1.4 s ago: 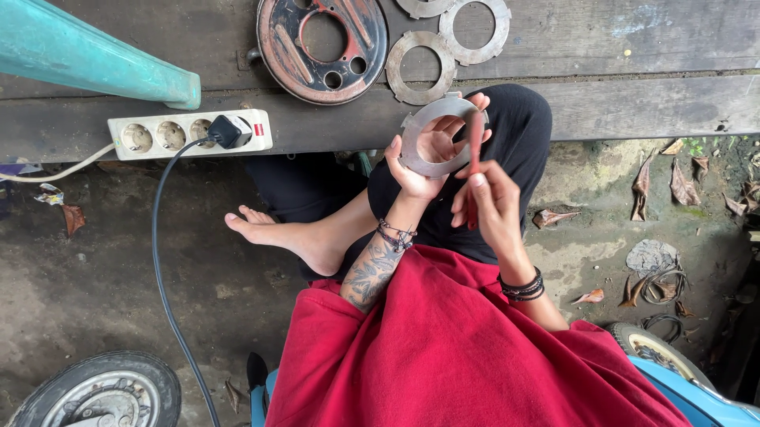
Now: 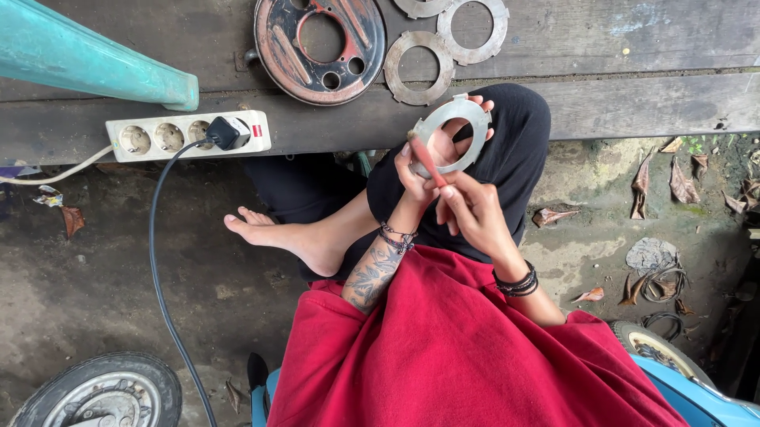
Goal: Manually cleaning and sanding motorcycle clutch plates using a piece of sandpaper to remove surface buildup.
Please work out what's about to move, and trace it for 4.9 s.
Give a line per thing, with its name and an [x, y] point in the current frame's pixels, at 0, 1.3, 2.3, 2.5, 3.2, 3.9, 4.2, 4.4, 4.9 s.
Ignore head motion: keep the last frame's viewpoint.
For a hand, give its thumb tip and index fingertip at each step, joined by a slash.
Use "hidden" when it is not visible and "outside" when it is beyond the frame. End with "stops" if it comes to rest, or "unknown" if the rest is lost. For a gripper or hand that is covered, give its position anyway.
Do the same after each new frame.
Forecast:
small red-handled wire brush: [435, 173] [486, 137] [436, 175] [492, 134] [483, 142] [458, 164] [449, 174] [492, 133] [474, 147]
left hand: [403, 148]/[431, 147] [415, 150]/[458, 109] [404, 152]/[433, 131] [406, 156]/[458, 105] [409, 146]/[450, 104] [409, 138]/[458, 108] [407, 138]/[453, 104] [411, 148]/[457, 101] [405, 143]/[448, 114]
right hand: [449, 183]/[434, 185] [487, 156]/[468, 160] [453, 181]/[443, 184] [491, 154]/[474, 156] [490, 157]/[473, 161] [474, 171]/[463, 179] [469, 176]/[458, 185] [496, 151]/[478, 155] [482, 163]/[467, 166]

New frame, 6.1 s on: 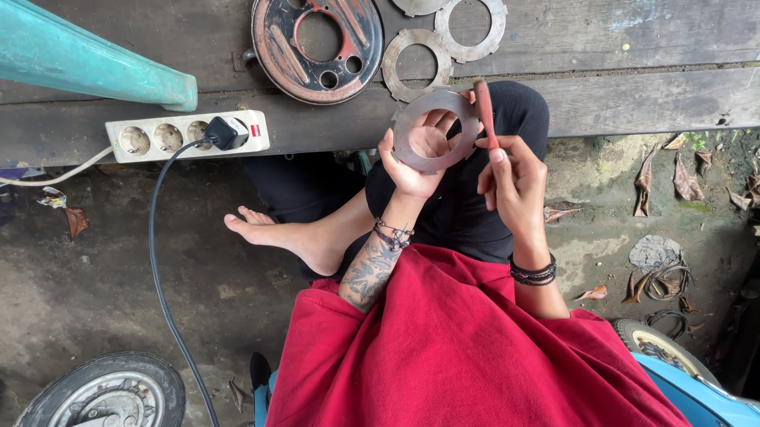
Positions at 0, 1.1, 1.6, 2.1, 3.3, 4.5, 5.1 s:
steel clutch plate ring: [436, 132] [403, 115] [394, 127] [408, 124] [392, 134] [401, 154] [393, 153]
small red-handled wire brush: [490, 133] [458, 167] [447, 177] [446, 174] [455, 167] [459, 155] [464, 135]
left hand: [384, 131]/[436, 105] [342, 134]/[371, 42] [339, 157]/[369, 48] [351, 125]/[386, 42] [374, 168]/[381, 61] [379, 206]/[393, 65] [366, 208]/[385, 66]
right hand: [496, 151]/[477, 146] [478, 176]/[465, 157] [473, 185]/[456, 168] [474, 171]/[448, 166] [475, 180]/[464, 172] [481, 163]/[465, 152] [483, 152]/[467, 137]

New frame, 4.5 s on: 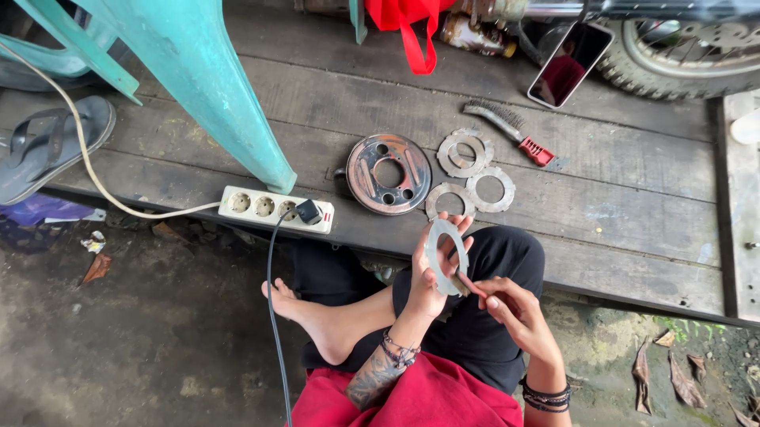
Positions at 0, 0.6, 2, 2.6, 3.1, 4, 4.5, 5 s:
steel clutch plate ring: [446, 256] [440, 257] [442, 261] [453, 273] [455, 266] [463, 258] [457, 265] [465, 264]
small red-handled wire brush: [474, 288] [479, 275] [457, 276] [478, 265] [467, 281] [475, 264] [477, 264] [485, 262]
left hand: [432, 276]/[447, 213] [419, 281]/[441, 214] [429, 296]/[448, 222] [431, 302]/[466, 230] [433, 297]/[465, 228] [473, 307]/[463, 218] [463, 311]/[460, 224] [468, 317]/[470, 231]
right hand: [490, 297]/[479, 287] [491, 290]/[480, 278] [467, 287]/[459, 276] [483, 276]/[479, 264] [477, 284]/[473, 272] [480, 272]/[478, 240] [482, 273]/[478, 240] [489, 270]/[485, 237]

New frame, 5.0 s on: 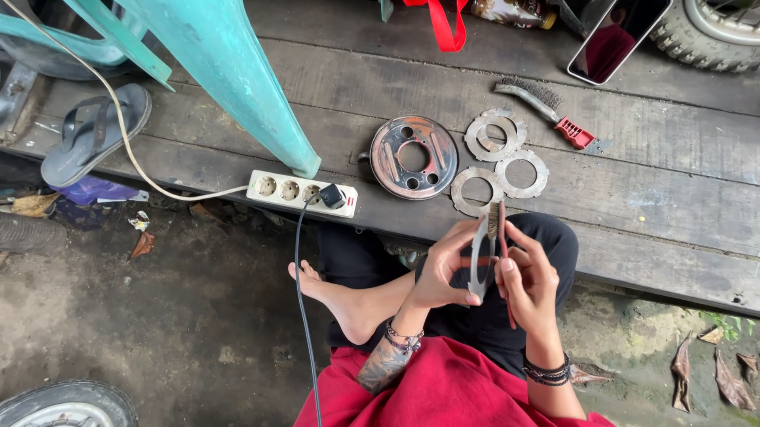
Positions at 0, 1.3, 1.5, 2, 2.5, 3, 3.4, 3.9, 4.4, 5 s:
steel clutch plate ring: [482, 254] [486, 259] [481, 254] [496, 275] [494, 272] [493, 267] [491, 272] [490, 269] [498, 265] [489, 251]
small red-handled wire brush: [503, 251] [511, 252] [496, 265] [521, 254] [512, 266] [512, 265] [523, 256] [510, 260] [510, 255] [497, 273]
left hand: [483, 308]/[489, 220] [483, 310]/[495, 219] [482, 299]/[494, 215] [476, 302]/[512, 249] [469, 288]/[513, 258] [472, 285]/[510, 251] [473, 292]/[511, 254] [476, 302]/[504, 244] [494, 319]/[506, 231] [499, 301]/[494, 214]
right hand: [508, 260]/[504, 226] [518, 262]/[515, 229] [507, 279]/[502, 250] [536, 243]/[523, 240] [526, 250]/[510, 255] [517, 262]/[512, 256] [527, 253]/[527, 249] [517, 256]/[515, 252] [510, 256]/[528, 228] [499, 270]/[508, 237]

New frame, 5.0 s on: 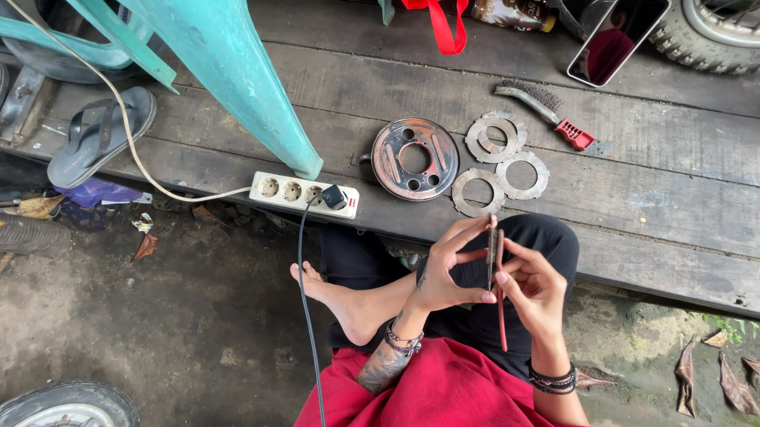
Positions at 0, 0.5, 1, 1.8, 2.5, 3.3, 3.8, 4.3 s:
steel clutch plate ring: [490, 254] [488, 254] [496, 261] [490, 253] [483, 259] [499, 264] [491, 279] [490, 273]
small red-handled wire brush: [499, 278] [499, 274] [510, 267] [501, 262] [497, 254] [513, 250] [522, 252] [510, 257]
left hand: [500, 303]/[495, 217] [498, 303]/[491, 220] [502, 311]/[500, 227] [501, 301]/[492, 219] [490, 306]/[479, 208] [502, 313]/[507, 224] [470, 305]/[511, 251] [472, 294]/[509, 253]
right hand: [501, 274]/[509, 242] [500, 270]/[508, 238] [511, 262]/[520, 230] [503, 256]/[510, 226] [499, 262]/[497, 246] [512, 249]/[514, 241] [519, 259]/[510, 250] [508, 263]/[502, 255]

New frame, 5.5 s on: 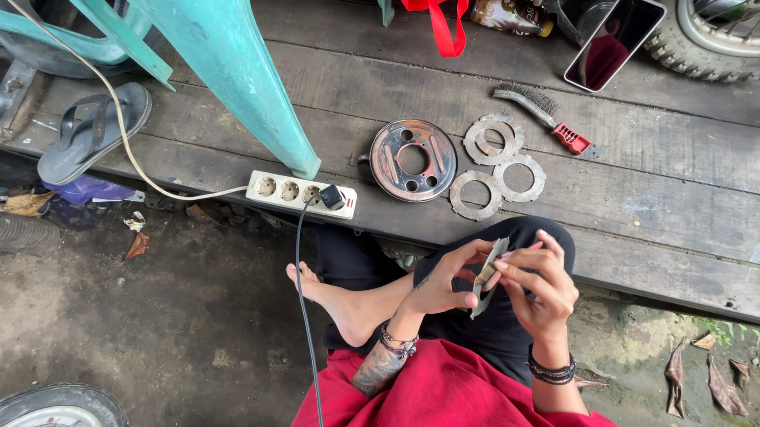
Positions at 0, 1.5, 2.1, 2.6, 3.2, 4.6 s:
steel clutch plate ring: [489, 278] [469, 243] [527, 256] [523, 257] [522, 257] [510, 266]
small red-handled wire brush: [499, 272] [496, 264] [548, 258] [543, 258] [543, 256] [529, 264]
left hand: [475, 309]/[503, 254] [489, 273]/[455, 209] [358, 261]/[350, 251] [358, 256]/[346, 252] [352, 250]/[342, 240] [389, 283]/[375, 279]
right hand: [500, 270]/[497, 265] [502, 266]/[505, 241] [555, 265]/[567, 243] [552, 265]/[564, 243] [550, 266]/[563, 246] [539, 273]/[549, 251]

